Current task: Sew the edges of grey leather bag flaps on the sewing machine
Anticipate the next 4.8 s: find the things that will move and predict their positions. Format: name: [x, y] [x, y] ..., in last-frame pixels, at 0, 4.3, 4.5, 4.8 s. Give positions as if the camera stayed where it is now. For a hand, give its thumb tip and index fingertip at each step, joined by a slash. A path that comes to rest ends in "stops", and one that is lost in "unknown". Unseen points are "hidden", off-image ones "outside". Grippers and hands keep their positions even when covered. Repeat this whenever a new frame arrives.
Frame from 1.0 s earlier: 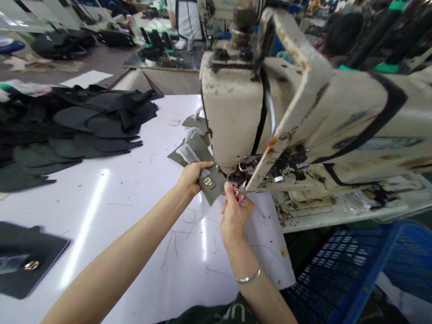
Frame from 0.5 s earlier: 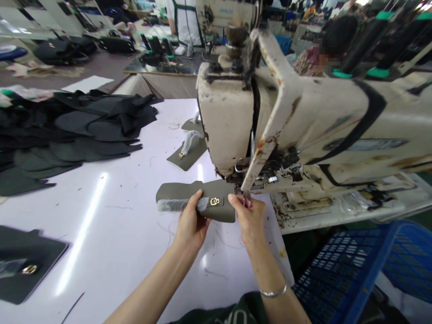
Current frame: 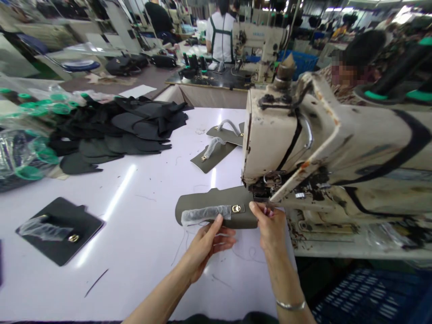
grey leather bag flap with wrapped handle: [216, 207] [212, 241] [230, 250] [248, 249]
pink thread snips: [267, 211] [257, 206] [261, 206] [265, 205]
right hand: [252, 202]/[251, 211] [247, 194]/[243, 208] [249, 195]/[248, 208] [251, 196]/[253, 210]

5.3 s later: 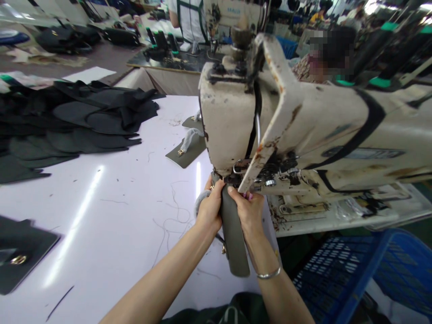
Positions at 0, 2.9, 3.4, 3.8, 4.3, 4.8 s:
grey leather bag flap with wrapped handle: [232, 229] [213, 182] stops
grey leather bag flap with wrapped handle: hidden outside outside outside [228, 269] [186, 240]
pink thread snips: [248, 195] hidden hidden hidden [252, 298] [251, 246]

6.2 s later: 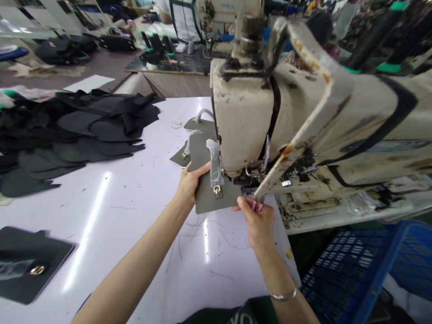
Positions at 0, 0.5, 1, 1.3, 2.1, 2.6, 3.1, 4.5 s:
grey leather bag flap with wrapped handle: [213, 174] [212, 164] [211, 161] [211, 162] [212, 171] [211, 171] [204, 167] [185, 211]
pink thread snips: [258, 204] [255, 198] [254, 195] [253, 195] [243, 199] [245, 200] [245, 196] [255, 204]
left hand: [210, 165]/[206, 161] [212, 158]/[209, 154] [215, 160]/[213, 157] [216, 158]/[213, 155] [218, 167]/[217, 164] [219, 169]/[218, 164] [212, 167]/[210, 163] [207, 208]/[191, 201]
right hand: [239, 198]/[234, 204] [238, 189]/[233, 196] [238, 188]/[231, 198] [238, 187]/[231, 198] [231, 188]/[226, 198] [233, 188]/[224, 197] [233, 186]/[225, 196] [238, 198]/[240, 212]

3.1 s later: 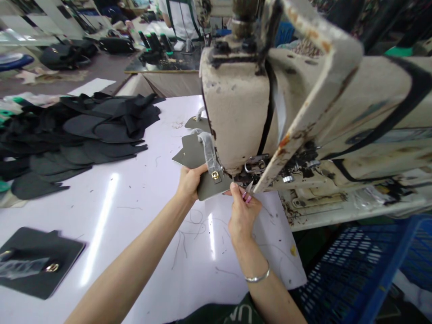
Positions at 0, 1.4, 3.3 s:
grey leather bag flap with wrapped handle: [205, 165] [187, 209] [200, 215]
pink thread snips: [248, 193] [258, 201] [217, 181]
left hand: [213, 165]/[211, 161] [210, 206]/[193, 199] [197, 169]/[201, 167]
right hand: [234, 184]/[227, 193] [240, 195]/[243, 209] [220, 174]/[213, 179]

